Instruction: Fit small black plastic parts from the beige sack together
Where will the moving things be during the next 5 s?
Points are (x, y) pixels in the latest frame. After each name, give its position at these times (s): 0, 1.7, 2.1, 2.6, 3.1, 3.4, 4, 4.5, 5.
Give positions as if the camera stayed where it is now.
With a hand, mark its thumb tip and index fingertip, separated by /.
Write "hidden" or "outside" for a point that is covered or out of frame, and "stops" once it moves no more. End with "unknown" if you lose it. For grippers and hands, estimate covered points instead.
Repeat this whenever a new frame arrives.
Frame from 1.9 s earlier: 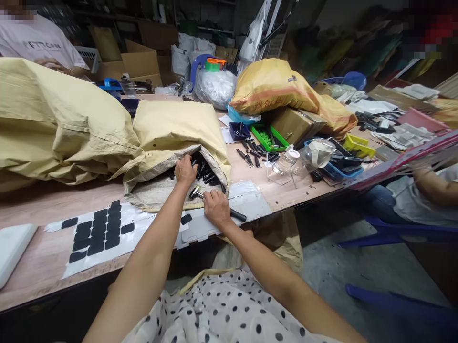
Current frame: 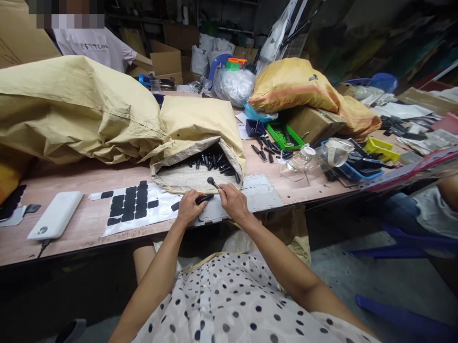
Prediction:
small hammer with black grip: (228, 196) (232, 194) (233, 194) (231, 197) (232, 195) (232, 194) (230, 207) (229, 205) (236, 195)
small black plastic part: hidden hidden hidden (214, 161) (205, 198) stops
left hand: (205, 202)/(206, 197) (202, 243)/(204, 244) (223, 190)/(222, 195) (214, 163)/(212, 163) (204, 202)/(204, 199) (204, 201)/(204, 198) (205, 199)/(205, 198) (205, 201)/(205, 199) (204, 203)/(203, 200)
right hand: (220, 190)/(216, 188) (218, 187)/(217, 186) (218, 188)/(218, 187) (216, 188)/(217, 187) (217, 188)/(217, 187) (218, 187)/(217, 185) (220, 198)/(215, 198) (218, 196)/(212, 194) (222, 187)/(221, 185)

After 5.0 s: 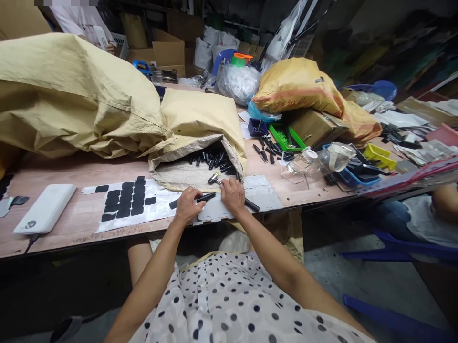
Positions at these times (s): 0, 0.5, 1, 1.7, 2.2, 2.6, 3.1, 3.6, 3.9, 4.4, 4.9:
small hammer with black grip: (235, 194) (233, 194) (232, 194) (231, 195) (232, 194) (232, 193) (234, 204) (233, 206) (227, 209) (233, 189) (234, 191)
small black plastic part: hidden hidden hidden hidden (198, 168) (208, 197) (206, 195) (206, 195) (206, 195) (208, 192) (206, 191)
left hand: (202, 202)/(202, 198) (204, 201)/(205, 201) (197, 245)/(197, 250) (209, 164)/(208, 168) (200, 173)/(199, 174) (206, 200)/(206, 197) (205, 199)/(205, 196) (205, 199)/(206, 196) (205, 199)/(206, 196) (202, 192)/(204, 197) (198, 190)/(196, 200)
right hand: (221, 186)/(220, 184) (220, 185)/(219, 185) (219, 185)/(219, 185) (218, 186)/(218, 185) (217, 185)/(218, 185) (218, 185)/(218, 185) (226, 193)/(219, 190) (223, 196)/(217, 194) (217, 199)/(212, 198) (220, 182)/(219, 181) (220, 183)/(220, 182)

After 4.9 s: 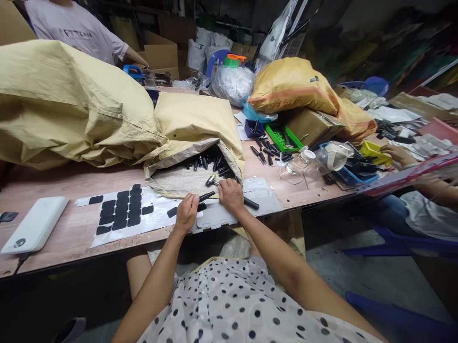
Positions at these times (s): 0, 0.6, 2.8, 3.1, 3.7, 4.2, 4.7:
small hammer with black grip: (233, 193) (232, 194) (232, 195) (232, 196) (234, 194) (233, 193) (239, 214)
small black plastic part: (205, 196) (216, 251) hidden hidden hidden hidden hidden
small black plastic part: hidden hidden hidden hidden (171, 182) (197, 189) (201, 207)
left hand: (197, 195)/(195, 206) (209, 249)/(212, 251) unknown
right hand: (219, 187)/(219, 185) (218, 187)/(218, 185) (217, 188)/(217, 188) (218, 188)/(218, 186) (219, 187)/(219, 185) (219, 188)/(217, 186) (230, 206)/(224, 202)

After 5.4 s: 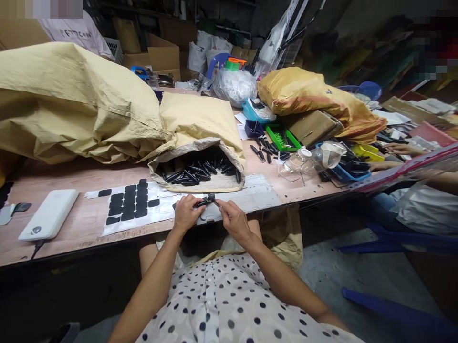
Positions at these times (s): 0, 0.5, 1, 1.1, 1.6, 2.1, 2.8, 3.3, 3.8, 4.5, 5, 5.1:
small hammer with black grip: (230, 215) (229, 211) (236, 199) (236, 199) (235, 198) (235, 198) (234, 197) (234, 198) (237, 201) (235, 210) (230, 212) (228, 214)
small black plastic part: hidden hidden hidden hidden hidden hidden (176, 179) (204, 201) stops
left hand: (202, 205)/(203, 201) (202, 206)/(204, 202) (202, 205)/(202, 202) (202, 205)/(201, 202) (206, 212)/(204, 213) (205, 238)/(204, 237) (175, 182)/(176, 180) (204, 203)/(205, 200) stops
right hand: (222, 207)/(213, 199) (219, 203)/(211, 196) (223, 192)/(218, 188) (222, 192)/(218, 188) (221, 191)/(218, 188) (221, 192)/(218, 188) (220, 192)/(218, 189) (221, 192)/(217, 188) (229, 192)/(223, 187) (226, 202)/(218, 194) (220, 205)/(212, 198) (219, 206)/(210, 199)

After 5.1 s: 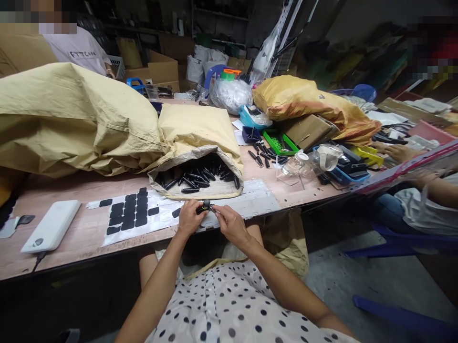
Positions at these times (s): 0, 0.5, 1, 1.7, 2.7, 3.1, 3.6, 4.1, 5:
small hammer with black grip: (228, 220) (235, 205) (235, 205) (235, 205) (236, 205) (234, 213) (231, 219) (228, 217) (237, 201)
small black plastic part: (204, 208) (205, 207) (211, 245) hidden hidden hidden hidden hidden hidden
small black plastic part: hidden (190, 190) (190, 190) (190, 190) (207, 206) (207, 205) (206, 206) (205, 205) (225, 239)
left hand: (204, 210)/(205, 207) (206, 208)/(206, 207) (209, 241)/(207, 250) (199, 205)/(201, 204) (204, 208)/(204, 206) (204, 207)/(205, 205) (204, 209)/(205, 205) (205, 208)/(205, 206) (223, 242)/(223, 241)
right hand: (218, 212)/(209, 205) (222, 197)/(218, 193) (221, 198)/(217, 193) (221, 198)/(218, 194) (224, 195)/(219, 192) (226, 205)/(218, 196) (223, 211)/(215, 203) (218, 210)/(209, 202) (223, 195)/(221, 192)

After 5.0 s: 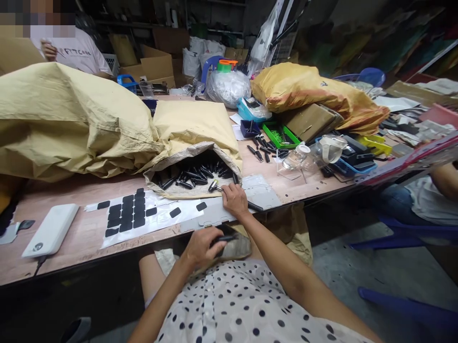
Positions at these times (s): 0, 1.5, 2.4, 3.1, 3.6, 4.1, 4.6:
small hammer with black grip: (236, 198) (235, 198) (233, 215) (239, 196) stops
small black plastic part: hidden (205, 205) (204, 205) (204, 205) (211, 219) hidden hidden
left hand: (222, 240)/(223, 240) (205, 207)/(206, 203) (204, 207)/(205, 204) (205, 207)/(204, 204) (213, 222)/(214, 220) (209, 258)/(211, 252) (166, 184)/(165, 184)
right hand: (222, 193)/(220, 190) (221, 192)/(219, 190) (223, 207)/(216, 203) (224, 189)/(221, 187) stops

